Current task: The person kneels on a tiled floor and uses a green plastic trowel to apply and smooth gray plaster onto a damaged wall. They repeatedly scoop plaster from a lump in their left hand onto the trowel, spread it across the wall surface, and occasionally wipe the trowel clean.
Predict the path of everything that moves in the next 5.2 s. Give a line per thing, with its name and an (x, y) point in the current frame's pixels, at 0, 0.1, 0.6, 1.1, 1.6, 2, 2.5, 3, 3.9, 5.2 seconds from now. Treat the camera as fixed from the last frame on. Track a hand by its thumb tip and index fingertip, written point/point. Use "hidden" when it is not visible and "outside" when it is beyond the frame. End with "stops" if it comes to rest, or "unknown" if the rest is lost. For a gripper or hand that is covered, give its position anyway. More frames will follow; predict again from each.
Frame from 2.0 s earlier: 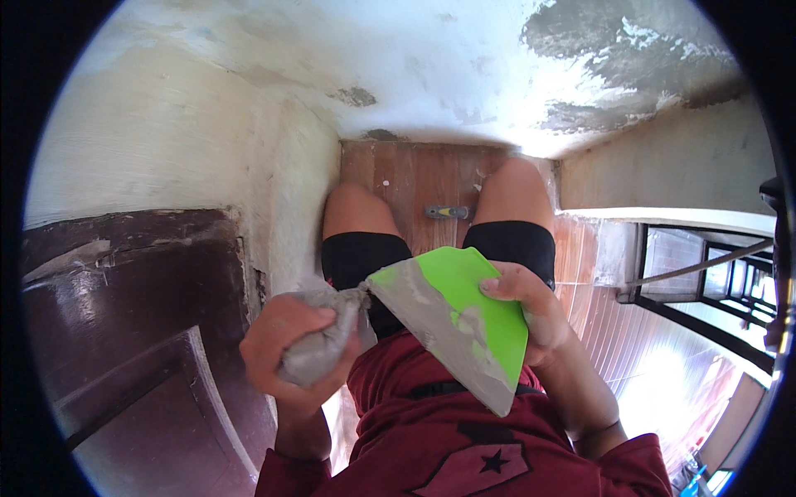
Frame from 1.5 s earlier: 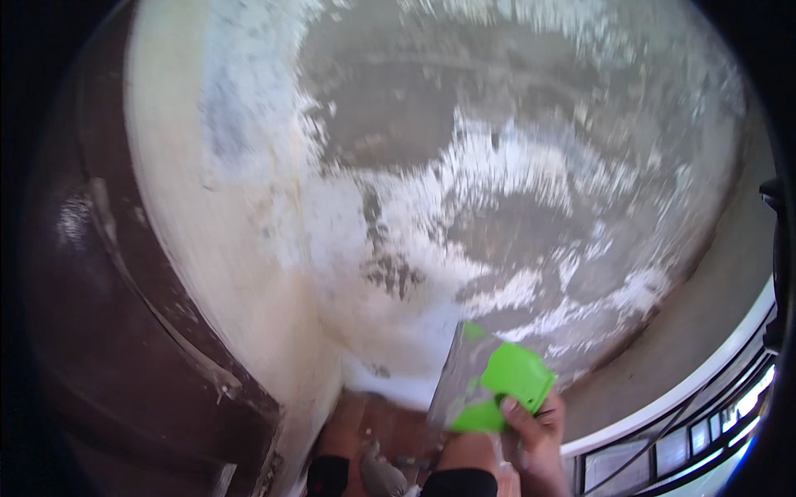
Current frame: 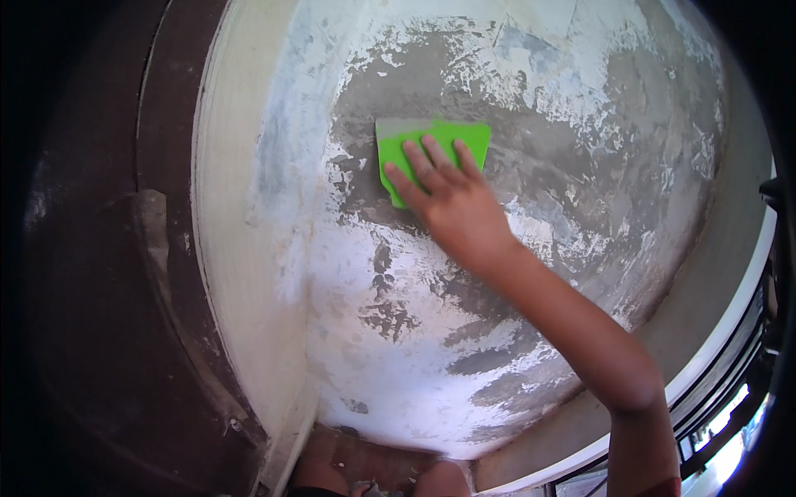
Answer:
green plastic trowel: (430, 157) (426, 186) (427, 150) (419, 244) (426, 122) (430, 221) (402, 105) (465, 213) (414, 207) (400, 274)
plastic bag of gray plaster: (372, 491) (371, 491) (375, 485) (354, 482) (358, 480) (359, 487) stops
left hand: (370, 477)/(375, 477) (369, 477)/(375, 477) (368, 476)/(375, 474) (364, 477)/(371, 473) (363, 475)/(370, 471) (362, 476)/(370, 471) (355, 476)/(366, 470) (352, 479)/(365, 470) (341, 485)/(353, 477) (339, 482)/(361, 467)
right hand: (422, 202)/(397, 170) (418, 229)/(393, 200) (417, 201)/(390, 167) (417, 284)/(391, 255) (424, 165)/(397, 134) (435, 265)/(406, 235) (422, 156)/(368, 132) (482, 256)/(446, 237) (406, 242)/(388, 210) (403, 298)/(372, 265)

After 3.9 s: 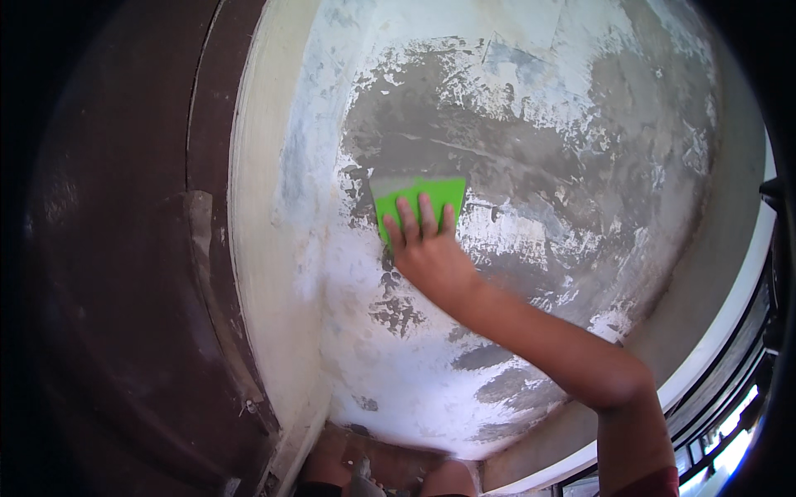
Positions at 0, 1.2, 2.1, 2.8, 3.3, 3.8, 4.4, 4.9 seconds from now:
green plastic trowel: (418, 211) (406, 271) (431, 279) (382, 267) (478, 168) (399, 366) outside (427, 462)
plastic bag of gray plaster: (362, 482) (367, 483) (367, 486) (366, 488) (368, 486) (367, 495) (380, 496) (359, 486)
left hand: (349, 479)/(360, 471) (347, 477)/(369, 463) (344, 476)/(361, 468) (342, 474)/(365, 466) (348, 472)/(367, 462) (348, 481)/(366, 472) (359, 493)/(371, 487) (364, 491)/(365, 477)
right hand: (411, 243)/(394, 214) (408, 293)/(379, 263) (433, 304)/(407, 272) (375, 295)/(357, 266) (469, 209)/(456, 165) (413, 392)/(407, 364) outside (440, 463)/(433, 458)

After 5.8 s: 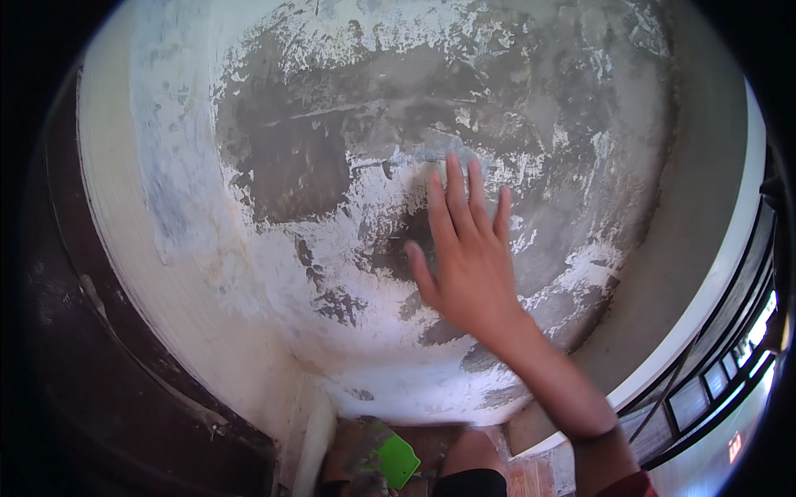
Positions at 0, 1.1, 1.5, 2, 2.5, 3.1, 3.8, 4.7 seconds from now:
right hand: (425, 254)/(445, 186) (350, 229)/(343, 173) (374, 224)/(369, 164) (386, 219)/(381, 158) (362, 167)/(361, 107) (385, 180)/(383, 119) (407, 163)/(409, 101) (343, 161)/(333, 105)

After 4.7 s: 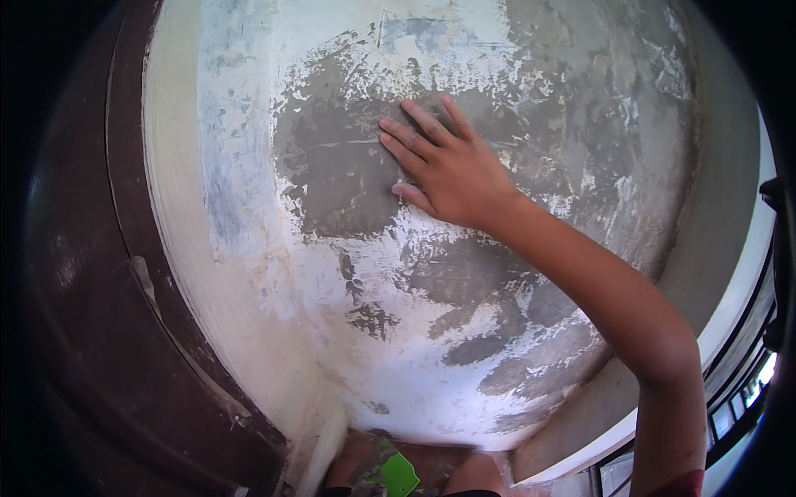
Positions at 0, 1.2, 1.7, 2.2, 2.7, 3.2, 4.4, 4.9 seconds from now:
green plastic trowel: (389, 471) (393, 472) (394, 473) (395, 478) (456, 481) outside outside outside
left hand: outside/(376, 487) outside/(380, 489) outside/(378, 485) outside/(383, 496) outside outside outside outside
right hand: (394, 187)/(388, 134) (438, 182)/(433, 138) (458, 182)/(449, 143) (461, 474)/(435, 465) (470, 477)/(464, 471) outside/(433, 496) outside outside

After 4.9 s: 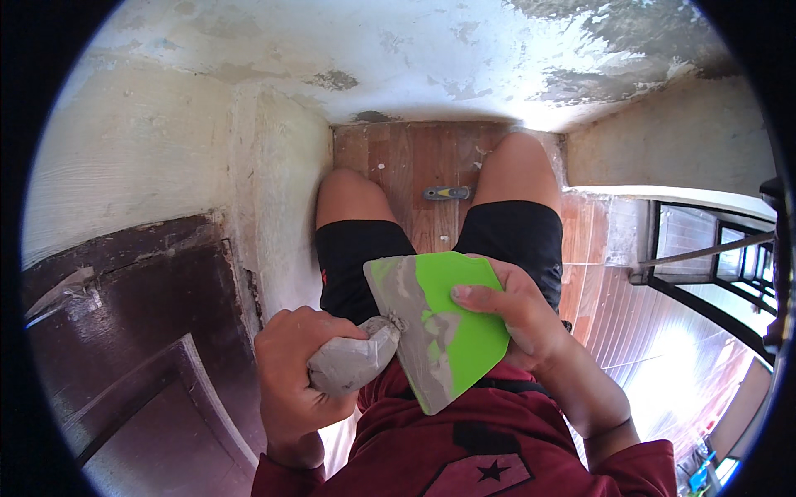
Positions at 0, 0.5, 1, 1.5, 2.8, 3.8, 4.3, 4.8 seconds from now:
green plastic trowel: (439, 321) (440, 319) (433, 320) (436, 331) (446, 314) (444, 340) stops
plastic bag of gray plaster: (352, 358) (339, 350) (334, 355) (340, 369) (359, 402) (331, 365) (331, 359) (331, 352)
left hand: (367, 372)/(355, 337) (369, 357)/(335, 312) (356, 361)/(321, 319) (364, 375)/(338, 360) (393, 420)/(362, 400) (356, 375)/(336, 349) (363, 376)/(339, 345) (361, 365)/(337, 339)
right hand: (455, 290)/(436, 277) (458, 292)/(438, 266) (451, 291)/(432, 268) (456, 299)/(433, 280) (470, 294)/(451, 258) (463, 321)/(447, 291) (466, 320)/(445, 289) (466, 324)/(449, 283)

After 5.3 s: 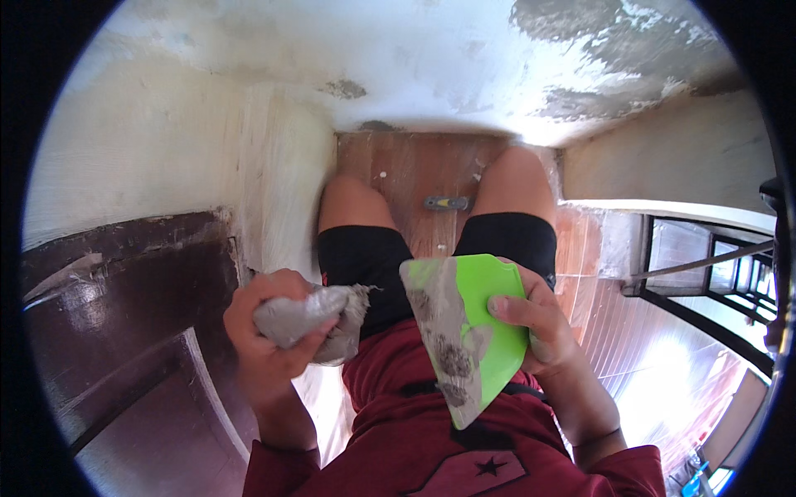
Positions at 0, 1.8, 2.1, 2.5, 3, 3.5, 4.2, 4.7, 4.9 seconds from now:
plastic bag of gray plaster: (311, 322) hidden hidden hidden (419, 226) (418, 224) hidden hidden hidden
left hand: (333, 316)/(300, 287) (384, 216)/(402, 214) (388, 215)/(405, 216) (392, 207)/(414, 206) (394, 214)/(407, 218) (391, 209)/(410, 210) (394, 211)/(414, 205) (397, 213)/(417, 214) (399, 214)/(419, 217)

